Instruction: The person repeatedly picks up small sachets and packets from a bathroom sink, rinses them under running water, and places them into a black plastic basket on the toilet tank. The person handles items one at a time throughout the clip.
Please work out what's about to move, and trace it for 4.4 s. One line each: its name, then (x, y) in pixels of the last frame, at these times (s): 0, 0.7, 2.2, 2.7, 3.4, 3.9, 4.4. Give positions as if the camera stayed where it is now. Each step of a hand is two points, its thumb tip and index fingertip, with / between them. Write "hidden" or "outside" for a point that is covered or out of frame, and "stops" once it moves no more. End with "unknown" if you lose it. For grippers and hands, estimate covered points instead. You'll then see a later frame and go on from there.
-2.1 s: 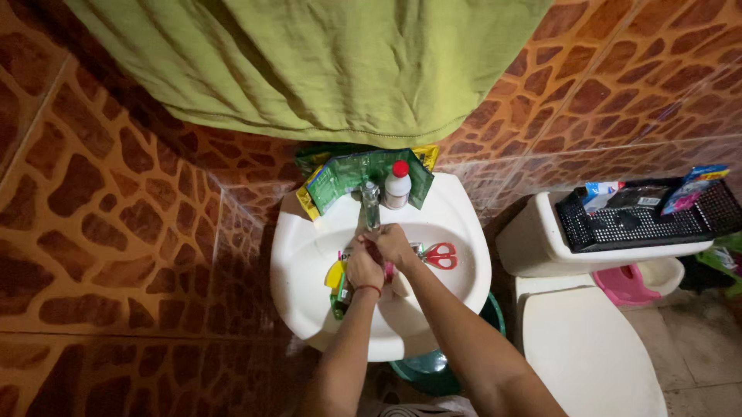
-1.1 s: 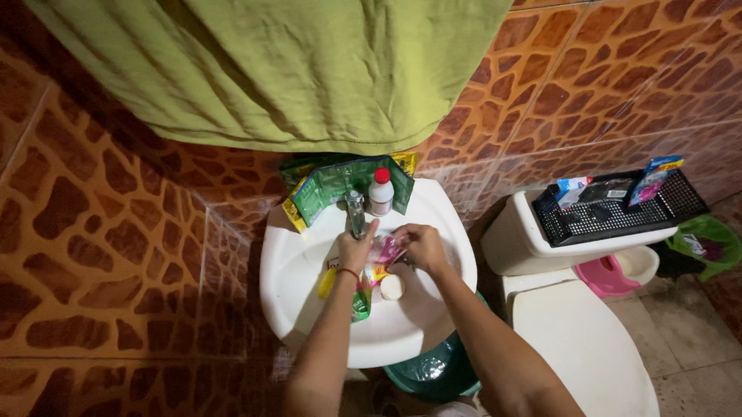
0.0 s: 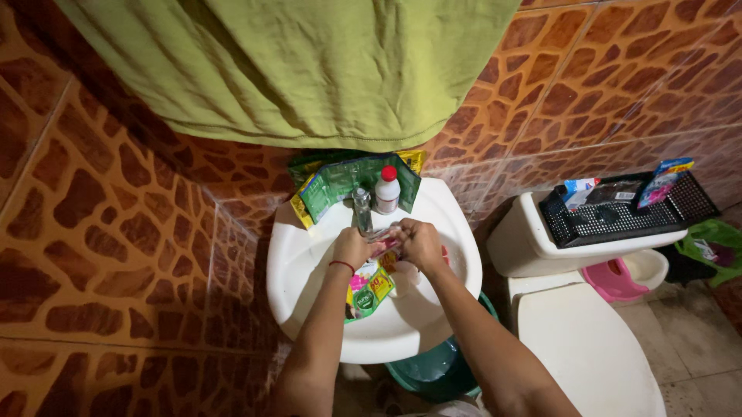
maroon sachet: (385, 240) (385, 243) (359, 240) (374, 247) (393, 243) (387, 243) (397, 243)
left hand: (383, 246)/(369, 240) (380, 251)/(383, 238) (351, 237)/(348, 233) (357, 239)/(358, 235) (389, 256)/(388, 250) (384, 254)/(382, 253) (377, 265)/(377, 258)
right hand: (395, 231)/(397, 234) (397, 246)/(396, 245) (373, 235)/(368, 237) (389, 237)/(385, 237) (401, 238)/(401, 238) (401, 239)/(399, 234) (413, 232)/(408, 225)

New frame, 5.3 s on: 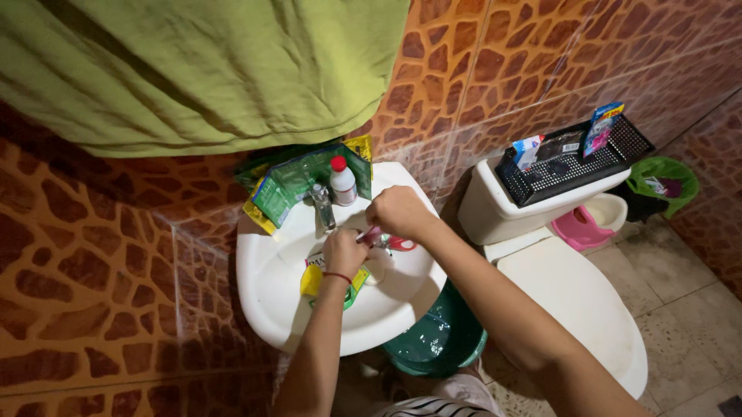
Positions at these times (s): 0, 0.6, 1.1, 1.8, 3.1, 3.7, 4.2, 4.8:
maroon sachet: (370, 236) (461, 183) (619, 141) (592, 153) (609, 137) stops
left hand: (368, 240)/(360, 238) (392, 208)/(391, 209) (370, 223)/(366, 225) (546, 158)/(539, 151) (439, 193)/(437, 191) (334, 270)/(330, 261) (342, 269)/(334, 254) (334, 276)/(333, 262)
right hand: (377, 224)/(376, 223) (489, 173)/(480, 165) (640, 137)/(634, 130) (613, 139)/(610, 135) (481, 172)/(475, 166) (361, 236)/(354, 236) (343, 243)/(336, 239) (349, 275)/(343, 250)

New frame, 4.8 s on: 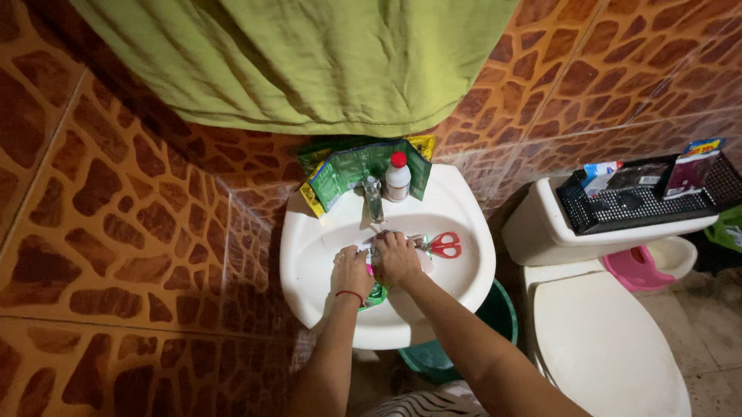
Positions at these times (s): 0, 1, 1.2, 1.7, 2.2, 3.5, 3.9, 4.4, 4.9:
green sachet with silver back: (374, 291) (400, 241) (414, 232) (416, 240) (382, 238) (373, 236) (359, 236) (449, 226) (544, 215)
left hand: (365, 267)/(366, 254) (395, 247)/(392, 241) (403, 233)/(396, 231) (398, 216)/(386, 231) (376, 224)/(367, 226) (348, 216)/(345, 230) (326, 220)/(327, 225) (375, 221)/(371, 232) (409, 214)/(407, 216)
right hand: (380, 269)/(377, 243) (413, 235)/(409, 233) (436, 222)/(433, 223) (417, 248)/(424, 241) (384, 235)/(384, 234) (381, 243)/(377, 235) (373, 238)/(378, 229) (470, 228)/(466, 215) (552, 219)/(559, 213)

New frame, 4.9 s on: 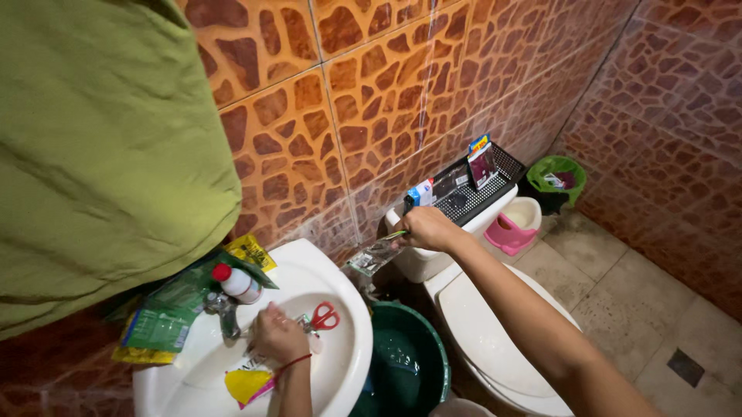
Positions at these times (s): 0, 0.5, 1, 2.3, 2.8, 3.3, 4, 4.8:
green sachet with silver back: (378, 254) (426, 228) (459, 219) (450, 193) (448, 189) (447, 189) (462, 177) (462, 177)
left hand: (275, 302)/(276, 304) (423, 240)/(413, 231) (437, 232)/(434, 231) (406, 237)/(402, 237) (411, 242)/(407, 243) (432, 233)/(427, 231) (456, 233)/(443, 226) (372, 239)/(370, 238)
right hand: (395, 249)/(400, 240) (427, 236)/(429, 230) (472, 218)/(477, 211) (463, 181)/(465, 180) (460, 182)/(461, 178) (460, 182)/(461, 182) (437, 192)/(437, 186) (406, 202)/(400, 194)

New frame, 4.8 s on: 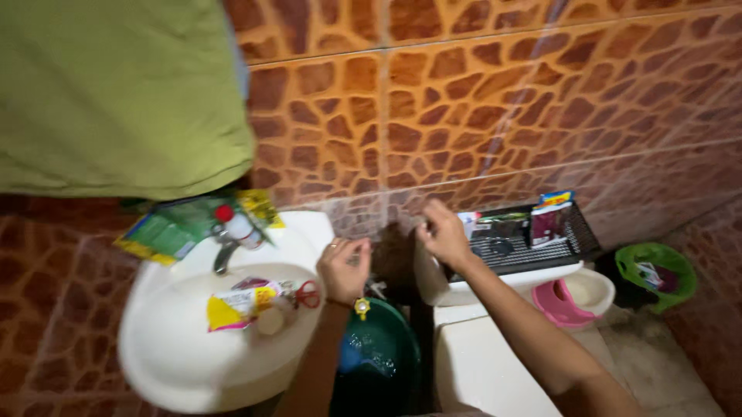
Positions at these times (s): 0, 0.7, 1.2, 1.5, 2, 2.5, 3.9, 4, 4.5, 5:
pink and white Pantene sachet: (243, 305) (251, 296) (248, 303) (259, 282) (274, 277) (260, 281) (240, 286) (246, 285) (255, 287) (250, 290)
left hand: (366, 246)/(365, 244) (260, 302)/(263, 284) (258, 301)/(255, 291) (257, 277)/(248, 274) (270, 275)/(271, 269) (245, 278)/(249, 268) (241, 271)/(241, 267) (252, 272)/(252, 267) (256, 274)/(251, 270) (255, 274)/(256, 271)
right hand: (419, 225)/(416, 215) (271, 298)/(268, 285) (268, 297)/(264, 291) (284, 267)/(285, 264) (295, 261)/(296, 262) (282, 268)/(279, 268) (252, 283)/(255, 277) (260, 282)/(261, 275) (277, 265)/(276, 265) (263, 273)/(255, 268)

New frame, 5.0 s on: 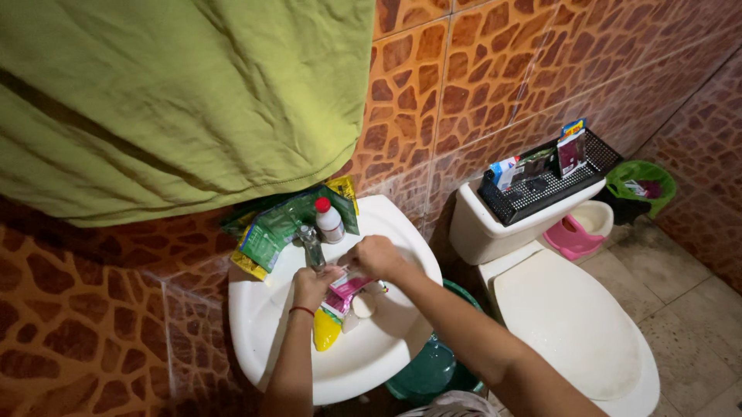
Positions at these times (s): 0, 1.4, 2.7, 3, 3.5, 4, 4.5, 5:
pink and white Pantene sachet: (345, 286) (377, 275) (581, 153) (582, 152) (582, 152) (582, 152) (578, 153) (595, 147)
left hand: (340, 273)/(338, 271) (327, 276)/(327, 279) (344, 301)/(342, 299) (342, 300)/(340, 300) (339, 297)/(336, 299) (334, 291)/(330, 295) (340, 290)/(339, 291) (334, 277)/(333, 275)
right hand: (354, 265)/(345, 263) (395, 258)/(387, 253) (591, 171)/(583, 168) (591, 174)/(584, 173) (606, 181)/(592, 166) (597, 175)/(589, 170) (595, 172)/(590, 169) (591, 175)/(583, 169)

